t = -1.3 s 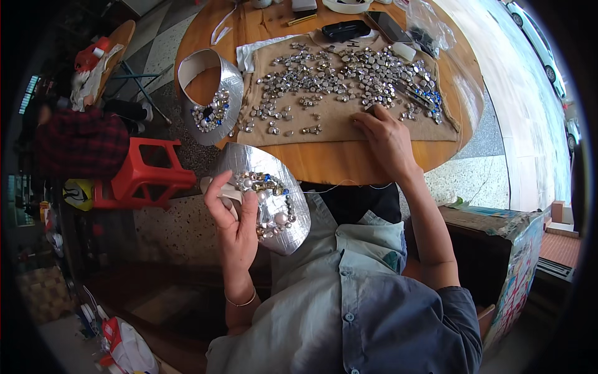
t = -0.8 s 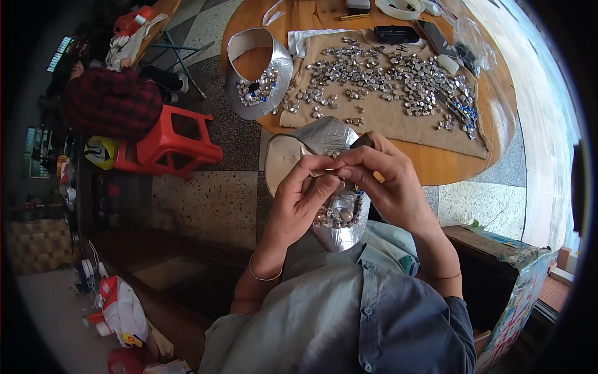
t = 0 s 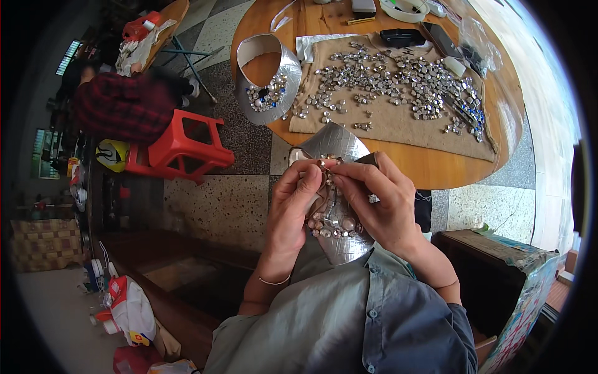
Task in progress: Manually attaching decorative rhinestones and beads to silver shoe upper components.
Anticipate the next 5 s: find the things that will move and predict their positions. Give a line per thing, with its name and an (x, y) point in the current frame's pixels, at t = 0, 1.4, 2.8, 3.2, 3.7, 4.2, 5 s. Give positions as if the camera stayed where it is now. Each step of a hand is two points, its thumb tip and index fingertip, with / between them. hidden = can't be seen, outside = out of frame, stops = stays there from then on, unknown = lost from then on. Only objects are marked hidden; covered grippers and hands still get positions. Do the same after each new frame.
silver beaded shoe upper: (332, 194) (331, 196) (304, 161) (294, 161) (299, 165) (308, 166) (311, 164)
sewing needle with white thread: (330, 171) (336, 175) (345, 231) (351, 230) (398, 199) (333, 189) (335, 185)
small silver rhinestone: (322, 165) (334, 176) hidden hidden hidden hidden hidden
left hand: (311, 169)/(326, 164) (324, 179)/(329, 171) (311, 171)/(263, 133) (306, 164)/(253, 137) (310, 177)/(256, 144) (327, 186)/(272, 146) (330, 188)/(275, 153)
right hand: (344, 182)/(342, 166) (343, 181)/(342, 164) (355, 235)/(354, 226) (356, 233)/(357, 225) (395, 193)/(397, 186) (346, 195)/(349, 185) (348, 199)/(346, 187)

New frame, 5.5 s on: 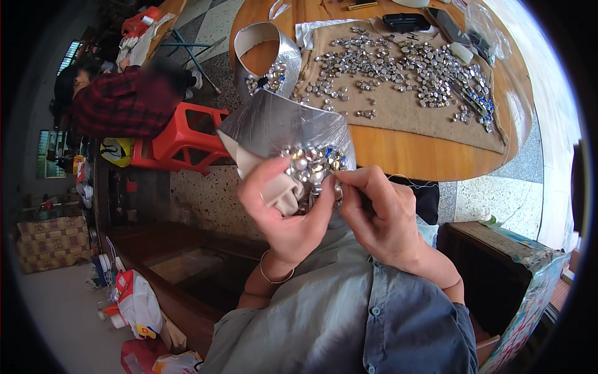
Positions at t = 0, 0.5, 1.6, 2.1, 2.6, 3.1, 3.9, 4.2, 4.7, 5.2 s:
silver beaded shoe upper: (304, 151) (310, 155) (301, 138) (314, 128) (309, 129) (286, 151) (325, 159) (323, 150) (318, 169) (304, 133)
left hand: (329, 181)/(282, 160) (331, 184)/(240, 140) (300, 156)/(240, 111) (335, 159)/(283, 117) (318, 144)/(273, 118) (181, 173)/(223, 132) (215, 183)/(308, 130) (220, 171)/(297, 128) (326, 175)/(292, 140) (311, 137)/(284, 119)
right hand: (349, 190)/(346, 179) (381, 256)/(380, 229) (572, 170)/(574, 167) (381, 169)/(393, 147) (333, 279)/(330, 272) (536, 142)/(535, 135) (434, 180)/(444, 136) (350, 266)/(342, 250) (548, 176)/(527, 192) (406, 332)/(357, 340)

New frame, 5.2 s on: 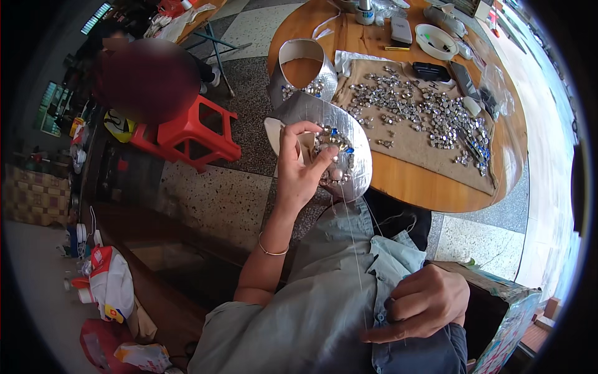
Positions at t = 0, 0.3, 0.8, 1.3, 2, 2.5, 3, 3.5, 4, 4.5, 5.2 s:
silver beaded shoe upper: (334, 145) (317, 143) (292, 180) (279, 184) (272, 170) (293, 196) (334, 187) (345, 190) (356, 191) (352, 180) (362, 178)
left hand: (339, 151)/(319, 129) (242, 130)/(280, 120) (222, 137)/(272, 148) (238, 141)/(267, 148) (190, 152)/(258, 125) (274, 230)/(297, 139) (294, 223)/(328, 123) (310, 218)/(341, 129) (360, 227)/(368, 147) (354, 190)/(341, 126) (360, 173)/(346, 131)
right hand: (407, 331)/(369, 334) (429, 246)/(427, 219) (540, 229)/(541, 224) (550, 268)/(551, 265) (545, 277)/(545, 273) (552, 222)/(554, 210) (365, 211)/(355, 201) (401, 164)/(401, 179) (412, 158)/(412, 173) (408, 163)/(409, 156) (374, 199)/(379, 195)

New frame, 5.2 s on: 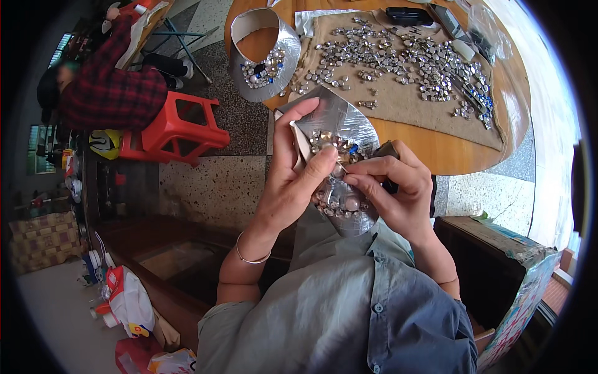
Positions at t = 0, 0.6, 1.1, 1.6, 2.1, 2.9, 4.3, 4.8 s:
silver beaded shoe upper: (338, 157) (339, 169) (333, 146) (335, 138) (324, 126) (306, 174) (301, 185) (287, 175)
sewing needle with white thread: (345, 171) (369, 150) (336, 212) (379, 179) (345, 208) hidden hidden hidden
left hand: (334, 153)/(310, 104) (340, 159)/(318, 106) (337, 155)/(285, 100) (355, 169)/(349, 129) (317, 137)/(314, 134) (189, 150)/(257, 149) (197, 148)/(257, 141) (192, 144)/(252, 149)
right hand: (358, 178)/(364, 173) (381, 155)/(372, 154) (341, 230)/(353, 221) (375, 200)/(383, 191) (354, 220)/(355, 210) (495, 146)/(501, 117) (362, 194)/(354, 209) (330, 187)/(327, 177)

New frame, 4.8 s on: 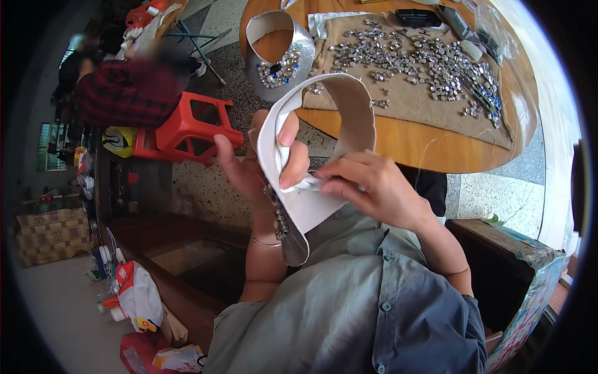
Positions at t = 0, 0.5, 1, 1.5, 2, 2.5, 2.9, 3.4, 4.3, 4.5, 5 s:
silver beaded shoe upper: (304, 168) (341, 179) (358, 192) (353, 211) (352, 206) (353, 203) (352, 202) (355, 204) (332, 171) (327, 164) (339, 164)
left hand: (212, 136)/(271, 143) (331, 198)/(307, 145) (358, 235)/(346, 161) (351, 232)/(349, 169) (347, 223)/(348, 157) (348, 219)/(341, 162) (351, 214)/(339, 163) (346, 218)/(345, 163) (317, 165)/(285, 124) (312, 161)/(278, 127) (329, 154)/(292, 125)
right hand: (345, 182)/(342, 173) (491, 104)/(491, 104) (498, 92)/(494, 88) (477, 156)/(465, 155) (482, 136)/(468, 131) (507, 138)/(495, 129) (523, 144)/(513, 132) (553, 153)/(549, 147) (513, 139)/(507, 131) (518, 144)/(511, 140) (403, 171)/(409, 140)

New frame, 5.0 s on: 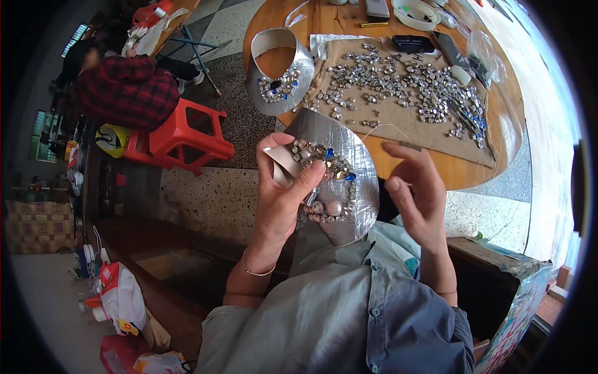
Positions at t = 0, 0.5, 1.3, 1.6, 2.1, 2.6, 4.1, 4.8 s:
silver beaded shoe upper: (332, 176) (332, 159) (363, 187) (351, 172) (180, 157) (125, 195) (344, 176) (364, 185)
left hand: (323, 166)/(290, 137) (342, 170)/(301, 141) (343, 170)/(319, 135) (343, 172)/(307, 137) (157, 156)/(150, 143) (107, 193)/(104, 187) (323, 171)/(307, 132) (348, 175)/(333, 143)
right hand: (389, 183)/(396, 156) (362, 188)/(362, 173) (401, 132)/(395, 149) (401, 124)/(395, 138) (468, 192)/(462, 201) (513, 184)/(510, 187) (370, 178)/(364, 171) (365, 198)/(365, 189)

